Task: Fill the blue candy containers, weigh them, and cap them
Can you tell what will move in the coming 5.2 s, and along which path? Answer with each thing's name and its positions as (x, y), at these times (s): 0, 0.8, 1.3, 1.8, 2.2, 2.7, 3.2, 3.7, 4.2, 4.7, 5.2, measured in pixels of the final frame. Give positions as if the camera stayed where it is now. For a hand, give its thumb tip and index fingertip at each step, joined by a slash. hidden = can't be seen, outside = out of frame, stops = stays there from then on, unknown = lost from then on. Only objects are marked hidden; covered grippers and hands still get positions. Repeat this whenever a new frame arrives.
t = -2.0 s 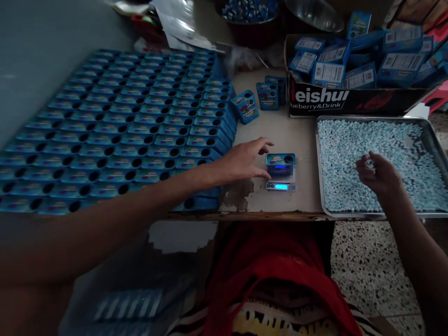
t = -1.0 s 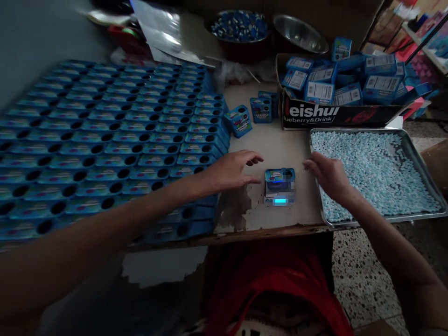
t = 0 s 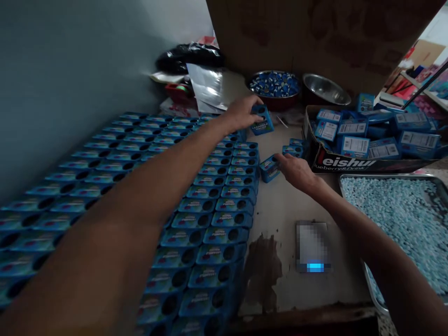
blue candy container: (270, 168) (323, 238) (329, 242) (329, 242) (352, 241) (390, 237) (375, 226) (323, 237) stops
left hand: (261, 121)/(265, 106) (267, 165)/(268, 152) (287, 238)/(294, 215) (311, 254)/(303, 221) (348, 243)/(350, 227) (395, 245)/(394, 229) (376, 233)/(383, 222) (332, 245)/(325, 229) (305, 278)/(304, 262) (292, 291)/(296, 279) (302, 280)/(303, 267)
right hand: (279, 166)/(274, 158) (331, 244)/(333, 238) (364, 234)/(362, 212) unknown

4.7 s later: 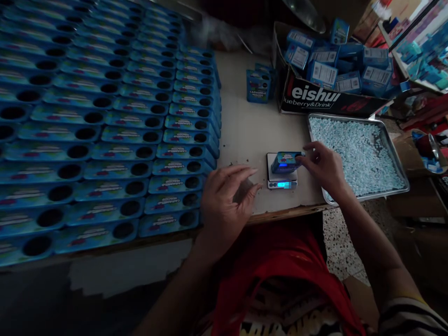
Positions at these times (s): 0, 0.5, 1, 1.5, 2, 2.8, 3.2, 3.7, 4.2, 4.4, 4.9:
blue candy container: (287, 162) (287, 162) (287, 162) (303, 159) (341, 149) (330, 150) (291, 162) stops
left hand: (257, 182)/(260, 170) (268, 181)/(268, 172) (268, 175)/(265, 159) (298, 160)/(304, 152) (338, 144)/(344, 146) (320, 147)/(325, 141) (289, 168)/(281, 157) (264, 169)/(257, 154) unknown
right hand: (298, 156)/(303, 151) (303, 155)/(301, 157) (310, 152)/(306, 154) (339, 150)/(328, 152) (333, 155)/(331, 155) (330, 154)/(330, 151) (334, 151)/(335, 156) (316, 149)/(316, 149) (311, 145)/(309, 145) (314, 143)/(315, 143) (326, 134)/(320, 141)

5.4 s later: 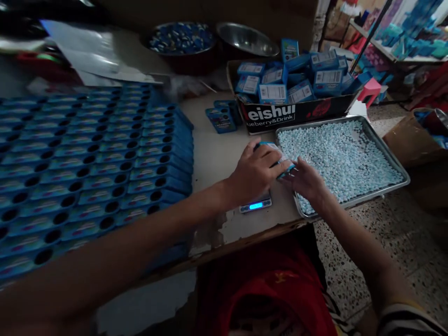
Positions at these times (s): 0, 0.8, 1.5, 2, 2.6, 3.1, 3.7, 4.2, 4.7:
blue candy container: (279, 161) (245, 186) (245, 186) (255, 177) (176, 92) (166, 104) hidden hidden hidden
blue candy container: (221, 120) (221, 120) (221, 120) (221, 120) (218, 117) (226, 164) (243, 189) stops
left hand: (272, 169)/(288, 166) (240, 200)/(232, 168) (233, 188)/(234, 163) (251, 183)/(256, 173) (177, 91)/(179, 80) (161, 110)/(160, 97) (163, 197)/(184, 192) (194, 208)/(211, 194) (233, 204)/(235, 174)
right hand: (295, 154)/(291, 161) (263, 167)/(261, 171) (264, 161)/(268, 157) (241, 137)/(247, 142) (229, 121)/(228, 115) (237, 161)/(240, 163) (306, 175)/(302, 176) (310, 180)/(313, 173) (318, 172)/(323, 173)

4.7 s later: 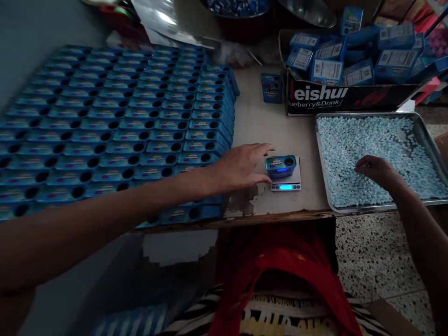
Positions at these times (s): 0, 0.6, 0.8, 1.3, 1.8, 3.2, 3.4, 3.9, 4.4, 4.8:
blue candy container: (280, 167) (343, 152) (349, 154) (347, 154) (291, 161) stops
left hand: (271, 179)/(275, 152) (346, 161)/(344, 148) (349, 163)/(350, 150) (345, 161)/(349, 149) (290, 166)/(288, 156) (245, 163)/(249, 152) (248, 159)/(248, 150) (272, 165)/(269, 153) (278, 164)/(276, 154) (254, 160)/(254, 152)
right hand: (353, 168)/(357, 169) (362, 150)/(357, 141) (367, 160)/(356, 148) (367, 149)/(364, 143) (318, 143)/(320, 141) (299, 155)/(291, 161) (302, 146)/(295, 146) (346, 180)/(340, 178) (332, 163)/(334, 161) (302, 155)/(295, 157)

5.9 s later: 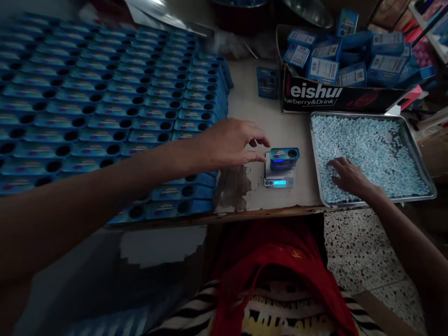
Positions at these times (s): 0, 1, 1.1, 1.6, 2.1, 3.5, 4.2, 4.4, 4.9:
left hand: (269, 157)/(268, 148) (273, 162)/(278, 143) (269, 161)/(273, 144) (267, 157)/(260, 141) (271, 152)/(269, 139) (239, 149)/(242, 142) (259, 155)/(261, 145) (258, 157)/(263, 143) (249, 156)/(254, 142)
right hand: (336, 176)/(328, 165) (299, 156)/(301, 154) (291, 155)/(292, 154) (329, 169)/(326, 163) (341, 169)/(338, 169) (325, 156)/(319, 148) (340, 168)/(341, 167) (336, 162)/(337, 160) (310, 135)/(306, 137)

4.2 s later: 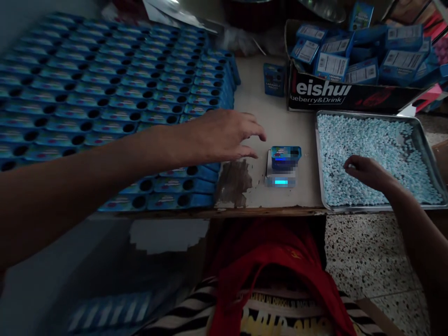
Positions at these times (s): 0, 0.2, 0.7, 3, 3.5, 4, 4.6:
blue candy container: (286, 157) (286, 157) (286, 157) (251, 21) (230, 69) hidden hidden
blue candy container: (274, 79) (274, 79) (274, 79) (274, 79) (274, 79) (275, 79) (286, 162)
left hand: (259, 152)/(263, 143) (258, 155)/(264, 141) (249, 154)/(256, 140) (249, 33)/(256, 14) (236, 57)/(235, 59) (273, 82)/(275, 71) (285, 166)/(288, 155)
right hand: (344, 170)/(346, 170) (340, 163)/(341, 161) (312, 134)/(308, 136) (335, 140)/(334, 145) (335, 139)/(335, 146) (338, 138)/(337, 143) (357, 169)/(363, 162)

